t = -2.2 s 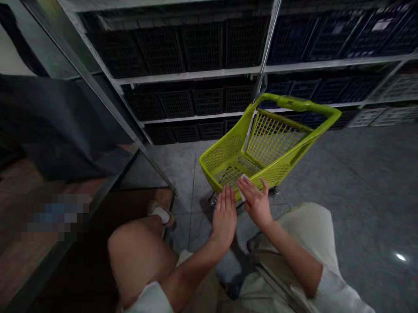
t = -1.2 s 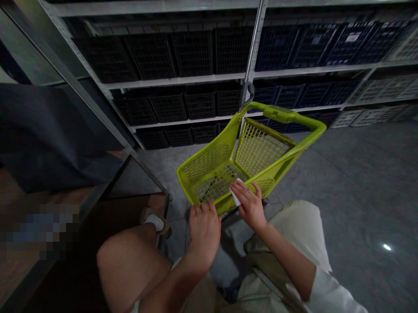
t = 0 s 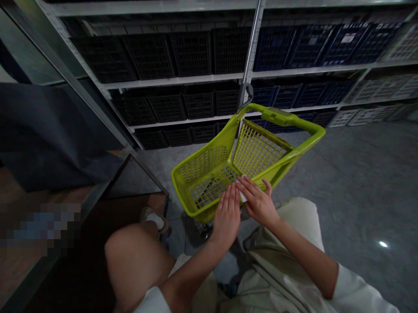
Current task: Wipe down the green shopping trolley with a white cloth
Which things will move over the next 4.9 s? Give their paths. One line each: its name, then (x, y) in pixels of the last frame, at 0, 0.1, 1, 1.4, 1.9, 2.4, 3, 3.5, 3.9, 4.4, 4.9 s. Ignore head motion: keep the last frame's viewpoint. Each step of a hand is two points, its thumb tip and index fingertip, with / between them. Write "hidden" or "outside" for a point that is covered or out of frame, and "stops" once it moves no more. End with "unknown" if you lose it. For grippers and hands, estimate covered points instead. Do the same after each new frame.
white cloth: (242, 190) (242, 189) (249, 188) (264, 175) (289, 158) (250, 185) (245, 190) (263, 174) (273, 169) (243, 191) (254, 182)
right hand: (249, 197)/(235, 183) (248, 195)/(235, 183) (258, 189)/(242, 180) (270, 183)/(257, 169) (298, 162)/(285, 154) (261, 189)/(245, 180) (253, 197)/(237, 187) (270, 183)/(257, 168) (284, 176)/(269, 165) (252, 200)/(236, 185) (261, 193)/(250, 175)

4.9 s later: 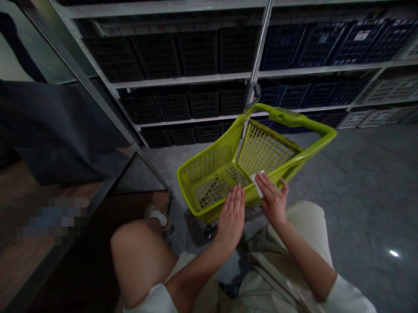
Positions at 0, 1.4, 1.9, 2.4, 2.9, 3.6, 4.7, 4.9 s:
white cloth: (257, 183) (255, 184) (290, 162) (259, 185) (253, 188) (250, 190) (292, 161) (256, 185)
right hand: (265, 195)/(254, 176) (261, 193)/(251, 177) (300, 168)/(287, 157) (270, 188)/(256, 178) (264, 198)/(249, 182) (261, 200)/(246, 182) (302, 170)/(290, 157) (266, 195)/(254, 179)

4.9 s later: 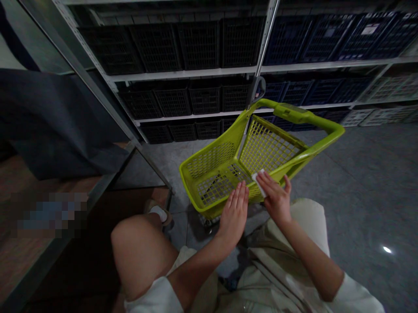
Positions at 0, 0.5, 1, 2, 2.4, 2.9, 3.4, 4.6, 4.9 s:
white cloth: (259, 182) (297, 158) (274, 172) (276, 169) (278, 168) (248, 187) (262, 177) (298, 157) (247, 181)
right hand: (268, 193)/(256, 176) (306, 166)/(296, 154) (285, 179)/(271, 168) (281, 181)/(271, 165) (290, 175)/(275, 164) (256, 195)/(241, 183) (272, 186)/(259, 171) (310, 163)/(298, 152) (257, 195)/(244, 180)

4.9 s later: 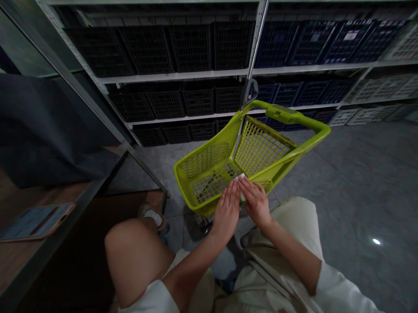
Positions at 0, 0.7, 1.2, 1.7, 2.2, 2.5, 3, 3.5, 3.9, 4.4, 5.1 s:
green shopping trolley: (240, 159) (241, 159) (241, 159) (241, 158) (240, 159) (240, 160) (238, 162) (237, 168) (230, 174) (225, 173) (223, 171)
white cloth: (240, 182) (242, 181) (267, 169) (288, 156) (264, 170) (279, 161) (285, 161) (285, 169) (278, 173) (311, 142) (294, 152)
left hand: (234, 204)/(238, 185) (235, 204)/(238, 185) (237, 204)/(239, 185) (236, 204)/(239, 185) (235, 204)/(238, 184) (236, 203)/(238, 184) (231, 209)/(234, 189) (232, 223)/(230, 201) (265, 197)/(267, 168) (276, 191)/(290, 173) (266, 188)/(278, 173)
right hand: (250, 195)/(236, 181) (249, 193)/(234, 181) (275, 178)/(262, 165) (296, 161)/(284, 153) (276, 176)/(262, 167) (285, 171)/(274, 159) (291, 167)/(280, 159) (292, 176)/(283, 164) (285, 181)/(274, 169) (322, 155)/(307, 140) (309, 159)/(292, 150)

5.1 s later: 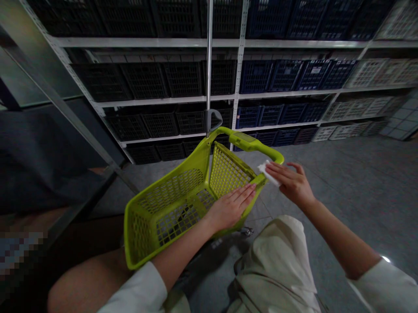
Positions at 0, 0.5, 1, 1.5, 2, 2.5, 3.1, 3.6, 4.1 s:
white cloth: (267, 172) (248, 180) (247, 183) (257, 175) (267, 167) (272, 162) (252, 172) (245, 174) (244, 175)
left hand: (243, 208)/(254, 192) (242, 204)/(235, 181) (242, 204)/(238, 182) (245, 202)/(242, 181) stops
right hand: (281, 178)/(265, 170) (259, 183)/(243, 174) (260, 185)/(244, 177) (269, 177)/(252, 168) (277, 173)/(260, 163) (283, 170)/(268, 158) (267, 181)/(251, 172) (260, 185)/(244, 176) (257, 189)/(240, 179)

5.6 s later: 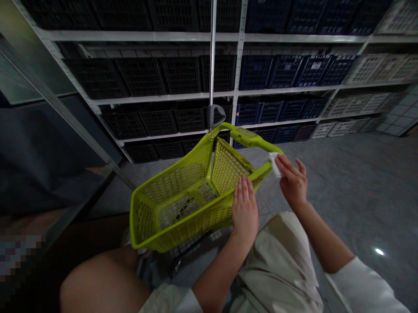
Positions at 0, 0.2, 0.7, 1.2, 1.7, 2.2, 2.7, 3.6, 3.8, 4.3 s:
white cloth: (274, 163) (252, 170) (256, 177) (265, 165) (274, 157) (269, 162) (248, 171) (262, 169) (266, 163) (254, 167)
right hand: (283, 175)/(270, 160) (270, 183)/(254, 171) (268, 181)/(253, 172) (277, 170)/(260, 164) (284, 164)/(268, 155) (279, 171)/(263, 160) (267, 179)/(250, 172) (275, 175)/(257, 166) (278, 171)/(262, 160) (270, 177)/(253, 169)

